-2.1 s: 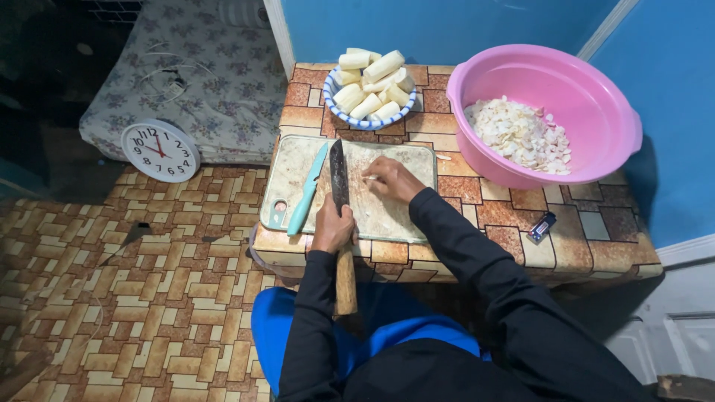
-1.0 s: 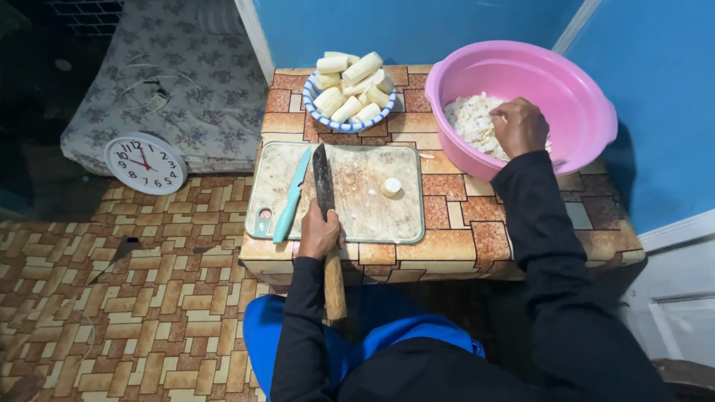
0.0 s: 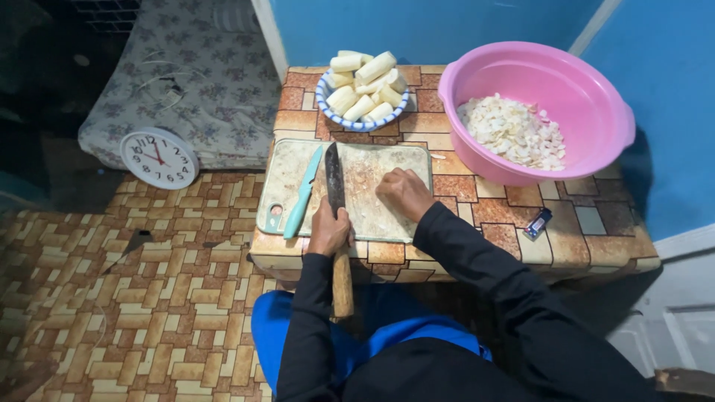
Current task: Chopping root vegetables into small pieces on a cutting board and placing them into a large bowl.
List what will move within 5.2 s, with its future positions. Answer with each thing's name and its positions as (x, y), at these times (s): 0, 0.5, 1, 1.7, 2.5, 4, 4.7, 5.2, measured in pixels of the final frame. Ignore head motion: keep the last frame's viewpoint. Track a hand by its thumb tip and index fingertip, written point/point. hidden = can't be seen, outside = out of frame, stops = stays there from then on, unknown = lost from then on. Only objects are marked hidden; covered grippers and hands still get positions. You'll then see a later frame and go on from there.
large knife with wooden handle: (338, 224) (338, 228) (337, 228) (338, 230) (338, 228) (357, 251) (356, 245) (361, 240)
short peeled cassava piece: (401, 187) (401, 187) (401, 187) (389, 188) (369, 181) stops
left hand: (353, 210)/(348, 204) (347, 213)/(341, 205) (346, 213)/(340, 205) (342, 211)/(335, 201) (346, 215)/(342, 208) (362, 245)/(356, 233) (361, 240)/(356, 229) (364, 230)/(361, 222)
right hand: (381, 197)/(380, 196) (477, 109)/(468, 105) (449, 149)/(455, 151) (387, 194)/(386, 175) (362, 186)/(369, 175) (365, 181)/(367, 171) stops

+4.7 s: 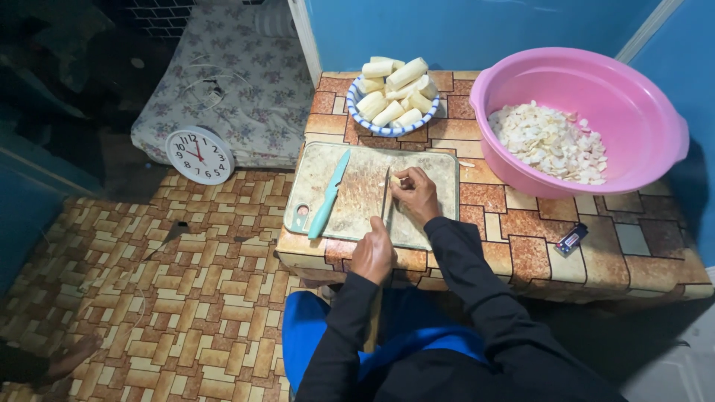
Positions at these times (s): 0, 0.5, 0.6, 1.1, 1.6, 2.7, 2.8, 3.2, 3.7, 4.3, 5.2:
large knife with wooden handle: (380, 250) (385, 245) (386, 242) (382, 242) (383, 250) (384, 242) (384, 244) (382, 243) (383, 229) (383, 234) (382, 247)
left hand: (385, 245)/(381, 233) (389, 235)/(386, 227) (389, 230)/(387, 222) (389, 233)/(384, 222) (389, 240)/(384, 229) (389, 234)/(385, 222) (388, 236)/(384, 224) (388, 234)/(383, 221) (391, 215)/(385, 205) (392, 218)/(387, 208) (387, 240)/(383, 225)

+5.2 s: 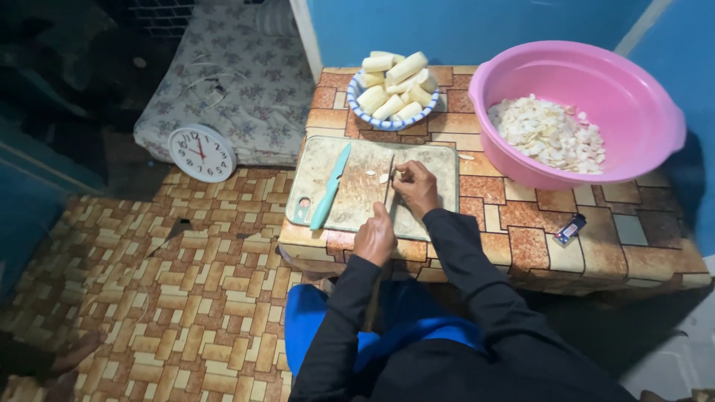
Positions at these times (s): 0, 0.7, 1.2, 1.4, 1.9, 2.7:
large knife with wooden handle: (382, 239) (388, 220) (384, 230) (384, 230) (387, 218) (375, 220)
left hand: (387, 232)/(383, 217) (393, 205)/(389, 198) (391, 224)/(385, 211) (390, 224)/(384, 212) (396, 211)/(387, 199) (399, 205)/(390, 199)

